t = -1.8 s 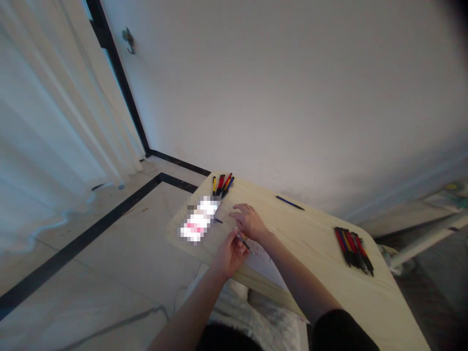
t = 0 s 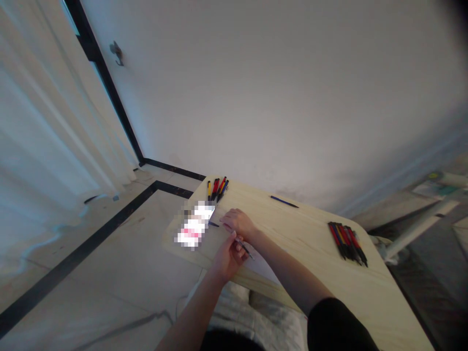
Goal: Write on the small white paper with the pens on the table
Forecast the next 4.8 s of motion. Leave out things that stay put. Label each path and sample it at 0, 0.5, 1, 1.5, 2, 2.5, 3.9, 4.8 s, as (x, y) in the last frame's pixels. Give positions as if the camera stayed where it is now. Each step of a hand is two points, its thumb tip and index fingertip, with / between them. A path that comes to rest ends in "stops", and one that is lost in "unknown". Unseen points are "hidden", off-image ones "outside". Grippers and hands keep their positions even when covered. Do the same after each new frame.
clear pen with dark refill: (242, 246) (244, 246) (246, 244) (258, 240) (263, 239) (266, 245) (273, 251) (272, 251)
clear pen tip section: (224, 226) (262, 220) (287, 273) (308, 267) (307, 263) (303, 260) (300, 262) hidden
left hand: (235, 233)/(240, 240) (237, 235)/(241, 239) (241, 236)/(244, 237) (245, 239)/(250, 237) (253, 239)/(256, 236) (257, 244)/(259, 240) (260, 246)/(260, 241) (262, 248)/(262, 242)
right hand: (224, 225)/(223, 225) (263, 225)/(259, 221) (291, 281)/(283, 272) (315, 276)/(306, 264) (305, 266)/(307, 265) (308, 261)/(307, 260) (305, 266)/(303, 262) (293, 266)/(292, 260)

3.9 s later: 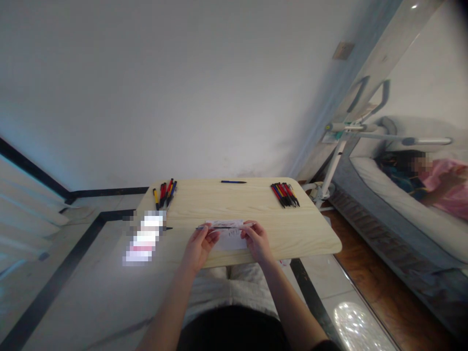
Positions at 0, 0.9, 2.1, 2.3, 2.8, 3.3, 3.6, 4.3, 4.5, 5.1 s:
right hand: (247, 228)/(246, 226) (239, 233)/(239, 228) (236, 235)/(235, 230) (236, 236)/(235, 231) (236, 236)/(234, 232) (236, 235)/(235, 239) (235, 235)/(235, 243) (234, 239)/(234, 229) (236, 237)/(236, 230) (237, 234)/(236, 233)

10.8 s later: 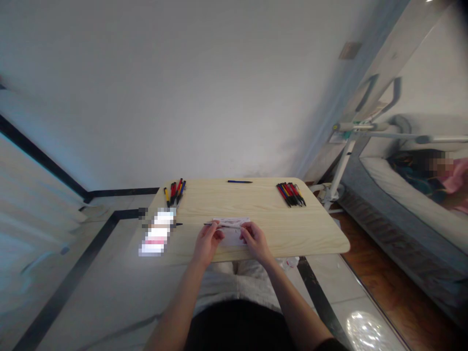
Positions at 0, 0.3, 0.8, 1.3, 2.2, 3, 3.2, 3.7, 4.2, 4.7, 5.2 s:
left hand: (216, 225)/(218, 223) (217, 226)/(219, 223) (217, 226)/(219, 223) (216, 225)/(218, 222) (218, 227)/(219, 224) (217, 226)/(218, 223) (217, 226)/(219, 224) (218, 226)/(220, 223) (218, 227)/(220, 222) (215, 225)/(219, 220) (206, 224)/(218, 222)
right hand: (243, 230)/(242, 229) (244, 229)/(242, 230) (244, 228)/(242, 238) (241, 233)/(239, 229) (243, 231)/(242, 240) (241, 232)/(239, 230) (241, 231)/(240, 232) (243, 230)/(241, 238) stops

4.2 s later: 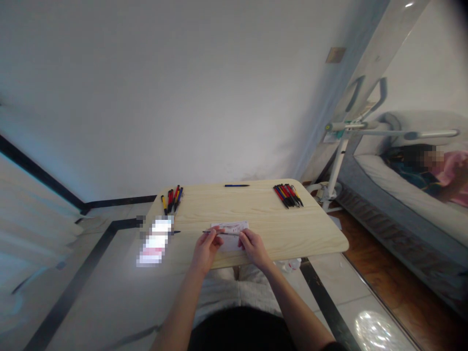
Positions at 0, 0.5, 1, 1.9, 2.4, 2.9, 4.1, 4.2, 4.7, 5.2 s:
clear pen with dark refill: (222, 233) (221, 233) (220, 234) (223, 234) (222, 235) (228, 236) (246, 228) (246, 228) (265, 238) (268, 229)
left hand: (216, 232)/(218, 227) (213, 231)/(217, 226) (204, 230)/(215, 227) (208, 230)/(215, 227) (205, 229)/(214, 228) (214, 227)/(218, 225) (227, 224)/(229, 221) (221, 228)/(223, 223) (226, 244)/(227, 234) (225, 244)/(227, 234)
right hand: (241, 235)/(240, 245) (240, 235)/(240, 245) (239, 236)/(239, 244) (239, 237)/(238, 240) (238, 239)/(237, 241) (239, 241)/(238, 243) (238, 241)/(239, 243) (238, 241)/(239, 243) (246, 234)/(248, 233) (251, 223)/(256, 227)

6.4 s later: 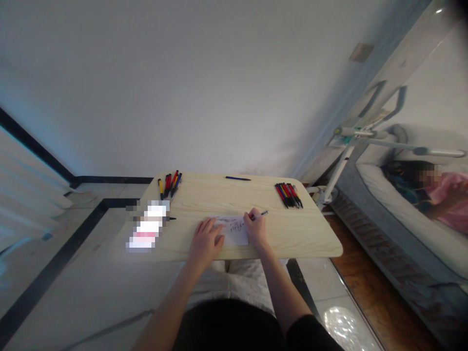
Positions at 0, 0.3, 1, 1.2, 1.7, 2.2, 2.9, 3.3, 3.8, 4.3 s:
left hand: (222, 237)/(224, 226) (222, 236)/(224, 227) (222, 237)/(224, 226) (222, 238)/(224, 227) (221, 237)/(223, 226) (222, 236)/(224, 227) (221, 237)/(224, 227) (221, 238)/(224, 227) (222, 239)/(223, 228) (157, 216)/(160, 205)
right hand: (247, 215)/(249, 221) (247, 214)/(249, 220) (246, 214)/(248, 221) (245, 214)/(247, 221) (248, 211)/(249, 219) (246, 212)/(247, 220) (251, 210)/(250, 213) (251, 211)/(250, 210) (250, 216)/(248, 215) (252, 217)/(251, 213)

